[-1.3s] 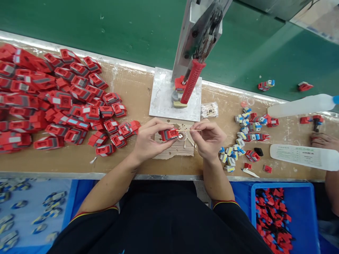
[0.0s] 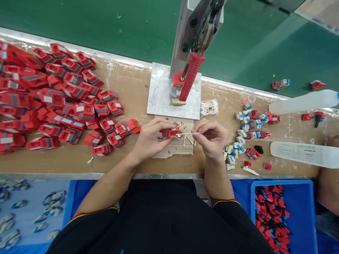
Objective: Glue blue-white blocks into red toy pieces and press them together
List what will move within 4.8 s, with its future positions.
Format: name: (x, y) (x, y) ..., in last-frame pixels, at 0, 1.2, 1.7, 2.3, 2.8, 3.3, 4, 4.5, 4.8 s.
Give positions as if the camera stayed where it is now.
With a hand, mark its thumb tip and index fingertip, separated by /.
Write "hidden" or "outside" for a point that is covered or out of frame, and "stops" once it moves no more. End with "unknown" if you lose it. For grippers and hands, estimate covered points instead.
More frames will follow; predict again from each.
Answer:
red toy piece with windows: (170, 133) (167, 131) (162, 128) (151, 118) (164, 129) (165, 130) (165, 131) (167, 130) (166, 125)
blue-white block with yellow stripe: hidden hidden hidden hidden (206, 124) (205, 126) (185, 133) (174, 136) (169, 135)
left hand: (176, 135)/(177, 129) (173, 133)/(175, 127) (167, 130)/(167, 122) (160, 121)/(152, 109) (170, 139)/(164, 120) (167, 141)/(167, 122) (167, 143)/(166, 118) (168, 137)/(163, 127) (178, 153)/(170, 123)
right hand: (193, 133)/(198, 135) (184, 132)/(190, 136) (185, 137)/(183, 140) (237, 120)/(235, 113) (198, 138)/(203, 116) (200, 134)/(203, 117) (178, 144)/(194, 127) (173, 144)/(172, 136) (169, 140)/(169, 137)

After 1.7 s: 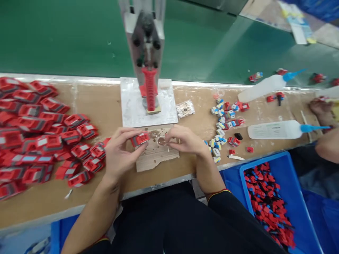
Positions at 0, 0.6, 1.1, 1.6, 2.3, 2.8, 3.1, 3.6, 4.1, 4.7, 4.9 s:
red toy piece with windows: (140, 140) (127, 133) (141, 140) (142, 142) (142, 143) (143, 142) (141, 137) (146, 149) (142, 151) (137, 136) (89, 124)
blue-white block with yellow stripe: hidden hidden (175, 128) (174, 131) (156, 142) (148, 147) (142, 147) (149, 162) (145, 165) (135, 148) (94, 139)
left hand: (147, 140)/(144, 132) (136, 134)/(126, 124) (147, 150)/(139, 132) (144, 153)/(142, 134) (143, 155)/(140, 129) (143, 149)/(138, 139) (158, 162)/(145, 134) (155, 171)/(142, 143) (151, 174)/(132, 148) (140, 153)/(129, 131) (98, 142)/(81, 123)
right hand: (167, 142)/(165, 146) (214, 114)/(211, 108) (171, 143)/(172, 121) (170, 140)/(172, 122) (155, 153)/(159, 136) (151, 154)/(142, 148) (146, 151)/(138, 150) (153, 172)/(141, 138) (149, 175)/(139, 144) (146, 155)/(137, 130) (173, 113)/(177, 91)

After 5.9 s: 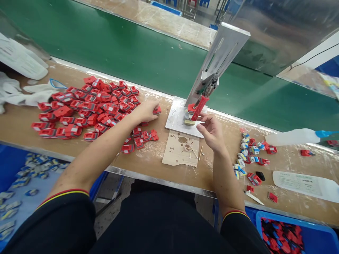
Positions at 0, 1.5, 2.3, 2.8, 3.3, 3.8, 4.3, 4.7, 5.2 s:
red toy piece with blue-white block fitted: (191, 109) (177, 125) (188, 154) (194, 158) (205, 164) (198, 163) (190, 161) (191, 155) (190, 151)
left hand: (155, 117)/(155, 111) (176, 129)/(178, 116) (189, 175)/(194, 144) (203, 177)/(203, 150) (208, 164)/(210, 163) (208, 173)/(208, 160) (188, 180)/(196, 151) (187, 172)/(193, 144) (186, 168)/(191, 143)
right hand: (195, 125)/(200, 123) (181, 142)/(187, 117) (187, 171)/(190, 144) (194, 170)/(195, 148) (189, 168)/(189, 151) (187, 169)/(190, 155) (183, 171)/(188, 154) (184, 164)/(190, 146) (185, 163)/(192, 139)

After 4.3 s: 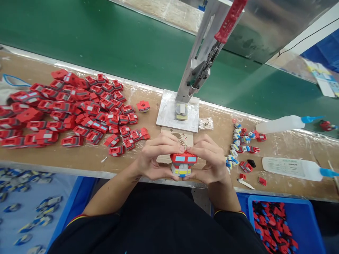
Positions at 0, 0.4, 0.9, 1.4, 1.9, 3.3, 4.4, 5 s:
red toy piece with blue-white block fitted: (183, 163) (184, 156) (183, 152) (177, 106) (184, 101) (185, 102) (183, 102) (181, 102)
press lever with red handle: (231, 20) (231, 20) (231, 20) (231, 20) outside (193, 106) (191, 102) (191, 102)
left hand: (182, 183)/(189, 152) (181, 173)/(185, 144) (180, 169)/(183, 143) (174, 113)/(173, 102) (180, 107)/(181, 96) (184, 108)/(184, 99) (179, 109)/(186, 97) (153, 113)/(158, 104)
right hand: (177, 173)/(180, 155) (178, 165)/(183, 146) (179, 164)/(184, 138) (207, 102)/(223, 77) (210, 31)/(216, 8) (187, 117)/(184, 114) (185, 115)/(185, 105) (215, 132)/(219, 123)

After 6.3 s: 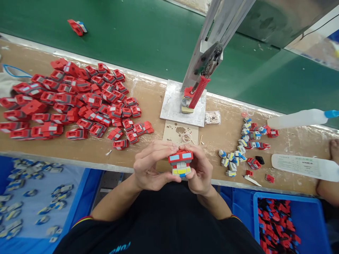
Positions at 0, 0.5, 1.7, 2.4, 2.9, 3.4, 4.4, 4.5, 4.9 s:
red toy piece with windows: (181, 157) (172, 141) (139, 98) (139, 98) (142, 98) (151, 103) (191, 89) stops
blue-white block with yellow stripe: (182, 171) (172, 154) (144, 101) (144, 101) (145, 104) hidden hidden (189, 101) (188, 103)
red toy piece with blue-white block fitted: (188, 94) (188, 94) (181, 82) (185, 130) (240, 103) hidden hidden hidden (270, 98)
press lever with red handle: (199, 92) (199, 92) hidden outside outside outside (247, 49) (234, 70) (212, 95)
left hand: (184, 182)/(179, 150) (173, 166)/(171, 136) (184, 89)/(184, 81) (171, 126)/(175, 108) (143, 103)/(142, 99) (153, 107)/(156, 102) (189, 98)/(192, 90) stops
right hand: (186, 176)/(180, 147) (180, 161)/(182, 134) unknown

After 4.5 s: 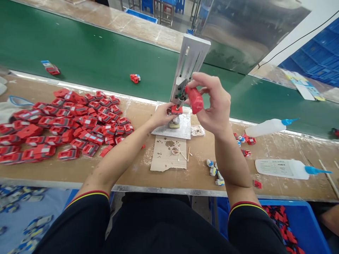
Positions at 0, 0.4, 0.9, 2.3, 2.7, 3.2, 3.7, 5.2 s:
thin wooden glue stick: (183, 156) (183, 156) (183, 156) (183, 156) (183, 156) (178, 150) (181, 149) (174, 146)
press lever with red handle: (194, 99) (186, 114) (182, 115) (180, 112) stops
red toy piece with windows: (139, 143) (139, 143) (139, 143) (139, 143) (138, 143) (142, 138) (151, 133) (169, 151)
left hand: (176, 116)/(177, 110) (176, 116)/(177, 109) (175, 117)/(178, 110) (151, 118)/(152, 120) (134, 144)/(139, 140) (144, 142)/(144, 133) (149, 126)/(152, 132) (176, 158)/(172, 146)
right hand: (186, 98)/(184, 76) (185, 114)/(177, 106) (178, 118)/(173, 117) (205, 122)/(205, 117) (192, 139)/(192, 135) (177, 150)/(175, 153) (179, 148)/(179, 151) (178, 144)/(182, 146)

